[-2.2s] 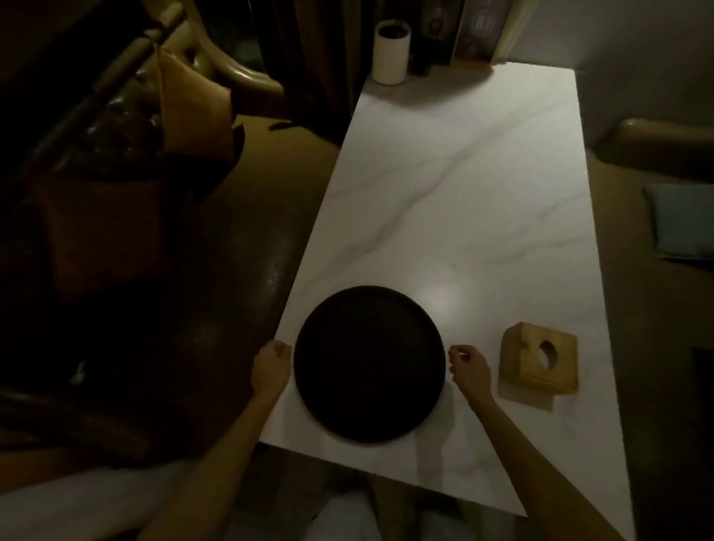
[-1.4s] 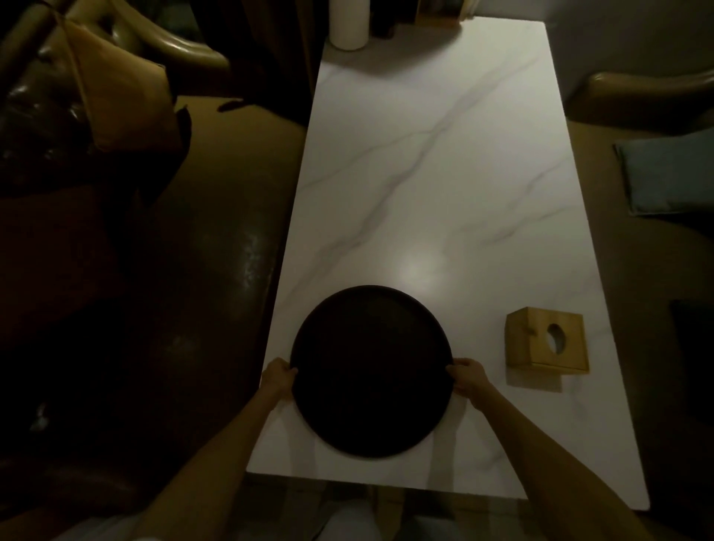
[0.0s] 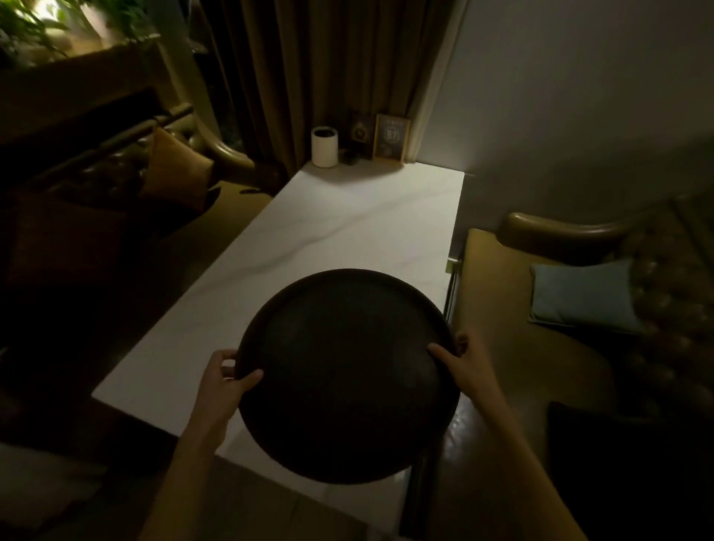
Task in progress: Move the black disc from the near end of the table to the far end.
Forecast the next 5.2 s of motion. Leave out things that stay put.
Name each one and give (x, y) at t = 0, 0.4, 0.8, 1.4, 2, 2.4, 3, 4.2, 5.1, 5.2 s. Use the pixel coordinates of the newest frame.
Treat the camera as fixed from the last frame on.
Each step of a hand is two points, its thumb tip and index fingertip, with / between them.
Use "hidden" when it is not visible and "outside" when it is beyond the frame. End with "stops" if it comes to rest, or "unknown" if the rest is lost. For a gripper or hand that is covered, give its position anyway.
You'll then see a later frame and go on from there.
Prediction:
black round tray: (348, 376) (288, 444) (282, 364) (319, 299) (340, 243) (369, 183) (380, 164) (419, 158) (387, 179) (386, 179)
left hand: (263, 370)/(247, 355) (188, 490)/(158, 480) (211, 437)/(177, 450) (277, 358)/(258, 365) (301, 283)/(282, 287) (348, 209)/(337, 212) (345, 186)/(334, 186) (391, 167)/(381, 175) (352, 185)/(344, 182) (351, 186)/(345, 183)
right hand: (428, 347)/(446, 347) (355, 376)/(373, 370) (311, 301)/(321, 294) (326, 252)/(332, 247) (345, 205)/(351, 210) (363, 160)/(367, 163) (388, 147)/(393, 149) (436, 162)/(444, 163) (405, 174)/(413, 176) (404, 174)/(411, 176)

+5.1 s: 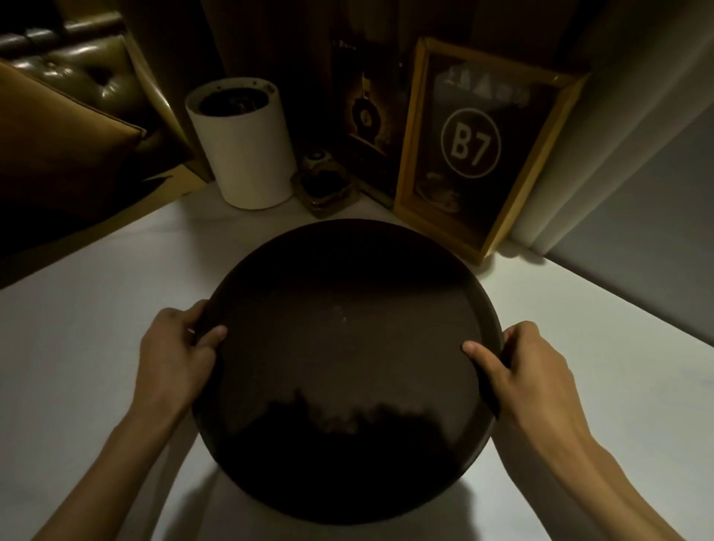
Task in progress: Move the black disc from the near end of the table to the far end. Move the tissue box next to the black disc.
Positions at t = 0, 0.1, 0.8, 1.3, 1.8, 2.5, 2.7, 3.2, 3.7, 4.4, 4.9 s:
black round tray: (348, 370) (348, 370) (349, 350) (348, 350) (346, 342) (349, 331) (346, 320) (338, 324) stops
left hand: (221, 327)/(210, 302) (221, 327)/(218, 304) (221, 300)/(207, 287) (229, 297)/(212, 276) (250, 335)/(258, 315) (235, 360)/(254, 319) (253, 355)/(249, 315) unknown
right hand: (467, 339)/(501, 358) (461, 334)/(495, 352) (453, 315)/(484, 327) (453, 316)/(484, 327) (439, 357)/(446, 330) (451, 369)/(453, 334) (447, 376)/(450, 334) outside unknown

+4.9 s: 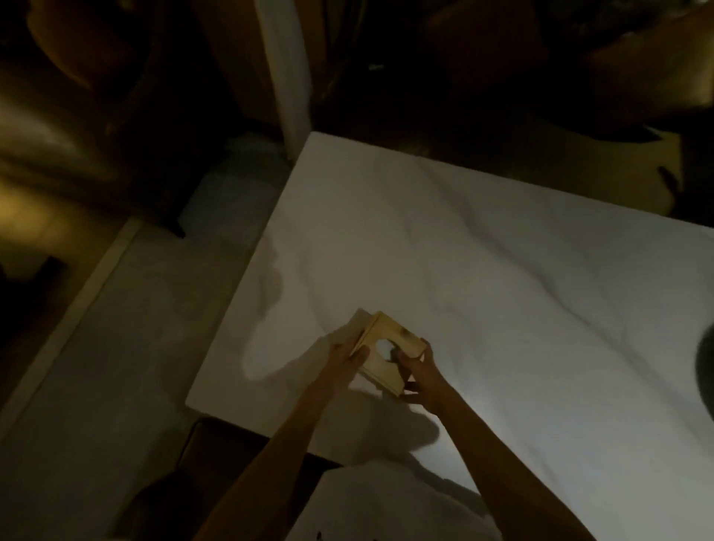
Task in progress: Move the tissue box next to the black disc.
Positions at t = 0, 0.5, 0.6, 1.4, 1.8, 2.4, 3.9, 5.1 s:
wooden tissue box: (388, 352) (621, 369) (683, 388) outside outside outside outside outside
left hand: (369, 346)/(363, 335) (622, 379)/(619, 362) (708, 400)/(691, 375) outside outside outside outside outside
right hand: (393, 350)/(405, 342) (633, 397)/(653, 367) (695, 418)/outside outside outside outside outside outside

